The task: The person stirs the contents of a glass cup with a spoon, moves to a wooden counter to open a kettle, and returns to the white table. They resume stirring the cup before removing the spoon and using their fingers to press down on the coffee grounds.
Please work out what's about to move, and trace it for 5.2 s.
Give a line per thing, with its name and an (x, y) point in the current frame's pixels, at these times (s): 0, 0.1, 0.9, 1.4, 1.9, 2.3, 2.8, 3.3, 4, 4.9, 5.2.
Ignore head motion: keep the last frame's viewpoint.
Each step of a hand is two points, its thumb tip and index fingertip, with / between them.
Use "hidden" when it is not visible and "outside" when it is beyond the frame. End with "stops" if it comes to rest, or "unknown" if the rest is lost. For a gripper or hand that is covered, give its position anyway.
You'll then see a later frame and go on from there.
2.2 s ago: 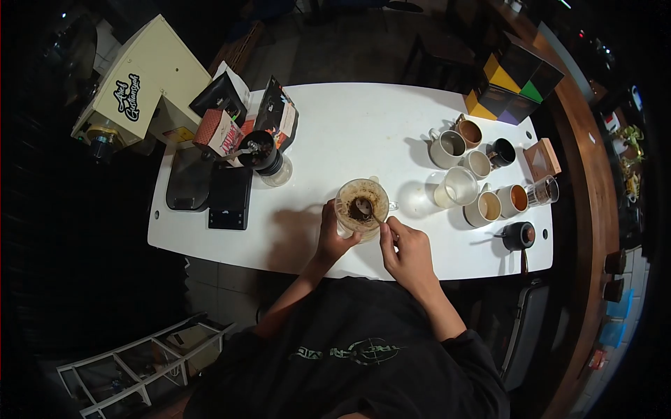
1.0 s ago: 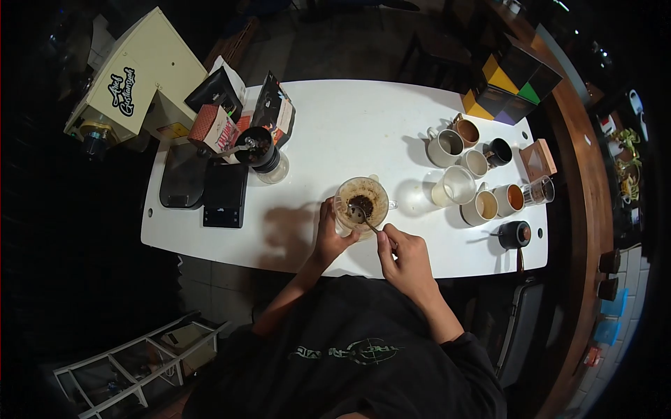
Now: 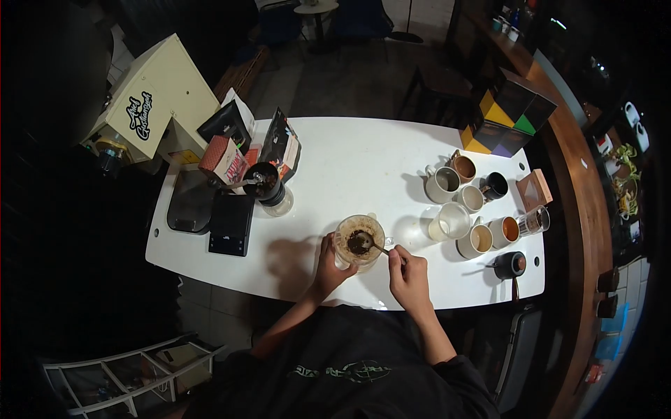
right hand: (392, 249)/(396, 268) (393, 251)/(394, 263) (378, 266)/(383, 273) (378, 263)/(382, 270) (384, 256)/(389, 268) (387, 258)/(394, 264) (383, 258)/(391, 258) (384, 260)/(389, 261) (389, 251)/(394, 254) (387, 250)/(394, 252) (394, 250)/(400, 252)

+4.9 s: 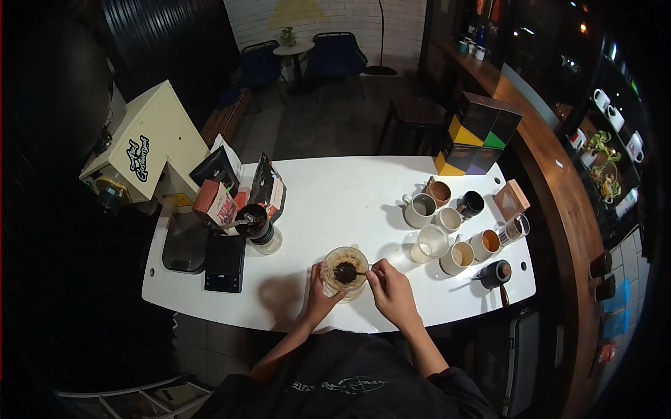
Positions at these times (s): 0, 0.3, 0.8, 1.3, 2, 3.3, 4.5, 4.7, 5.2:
left hand: (347, 291)/(331, 264) (347, 295)/(323, 265) (312, 294)/(309, 293) (326, 309)/(319, 312) (324, 306)/(321, 303) outside (553, 411)/(550, 412) stops
right hand: (370, 273)/(376, 274) (376, 272)/(382, 274) (384, 274)/(388, 271) (387, 273)/(392, 269) (408, 273)/(422, 266) unknown

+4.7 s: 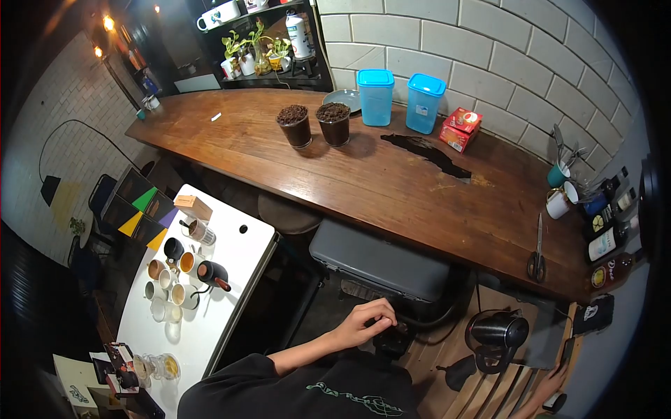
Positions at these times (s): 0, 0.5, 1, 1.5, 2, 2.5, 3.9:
left hand: (392, 322)/(393, 323) (394, 320)/(396, 321) (430, 331)/(430, 327) (474, 364)/(477, 358) (461, 343)/(461, 340) (427, 288)/(427, 287) (411, 249)/(410, 256)
right hand: (560, 365)/(569, 361) (563, 365)/(569, 359) (562, 368)/(569, 360) (574, 369)/(582, 350) (574, 375)/(582, 363) (578, 345)/(586, 340) (599, 254)/(602, 244)

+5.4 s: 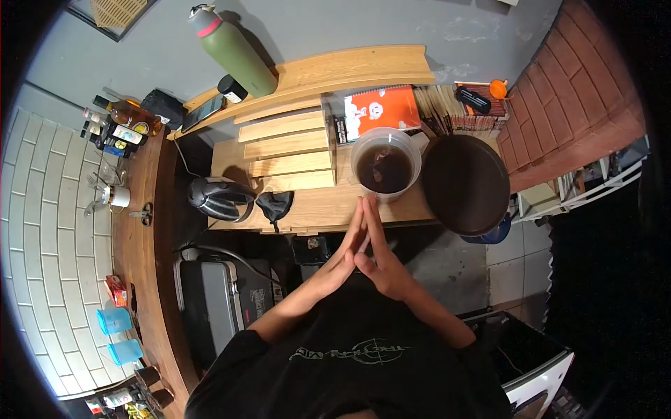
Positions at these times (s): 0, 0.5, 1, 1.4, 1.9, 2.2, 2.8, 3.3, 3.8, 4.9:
clear plastic pitcher of tea: (386, 163) (386, 163) (386, 163) (386, 163) (384, 162) (379, 165) (367, 177) (362, 182) (353, 188) (370, 176)
left hand: (349, 251)/(356, 200) (362, 224)/(371, 180) (376, 211)/(362, 159) (358, 170)/(341, 157) (354, 176)/(349, 160) (347, 184)/(345, 164) (336, 196)/(333, 177) (334, 202)/(328, 184) (324, 204)/(323, 190) (331, 184)/(330, 170)
right hand: (354, 260)/(369, 199) (375, 222)/(378, 177) (365, 211)/(357, 179) (433, 141)/(438, 130) (410, 142)/(415, 133) (403, 146)/(411, 131) (392, 148)/(401, 154) (384, 150)/(397, 155) (372, 159)/(385, 158) (413, 159)/(418, 160)

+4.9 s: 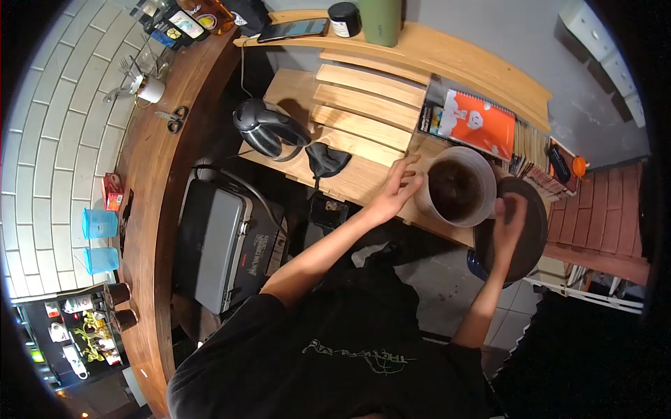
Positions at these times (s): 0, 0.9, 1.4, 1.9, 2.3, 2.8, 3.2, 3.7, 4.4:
black hinged lid of the electric kettle: (248, 114) (248, 114) (250, 115) (261, 104) (270, 105) (293, 109) (298, 110) (303, 110) (282, 110)
left hand: (420, 179)/(420, 162) (235, 188)/(240, 183) (231, 189)/(236, 186) (233, 185)/(239, 182) (231, 179)/(239, 176) (239, 177)/(246, 174) (236, 178)/(244, 175) stops
right hand: (504, 197)/(506, 199) (241, 122)/(235, 112) (251, 119)/(241, 111) (260, 119)/(252, 106) (270, 118)/(265, 106) (292, 127)/(291, 113) (298, 129)/(296, 116) (302, 131)/(304, 109) (266, 132)/(284, 89)

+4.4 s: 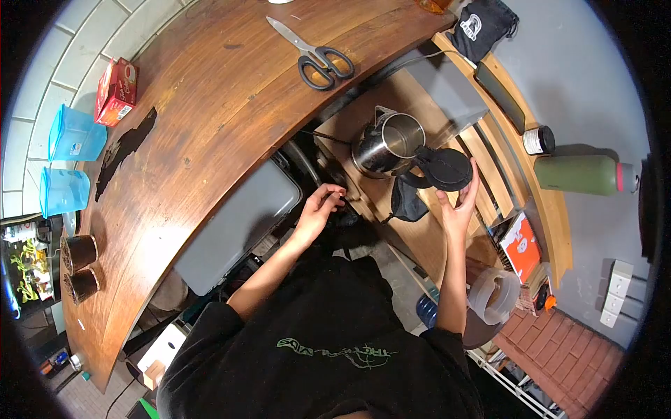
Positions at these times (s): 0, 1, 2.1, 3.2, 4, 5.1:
black hinged lid of the electric kettle: (450, 170) (443, 156) (402, 138) (400, 139) (420, 169) hidden
left hand: (337, 194)/(345, 192) (323, 193)/(331, 191) (335, 236)/(342, 231) (327, 248)/(333, 242) (321, 304)/(321, 300) outside
right hand: (434, 189)/(472, 158) (431, 172)/(467, 140) (393, 140)/(409, 116) (393, 140)/(408, 117) (394, 227)/(391, 229) outside

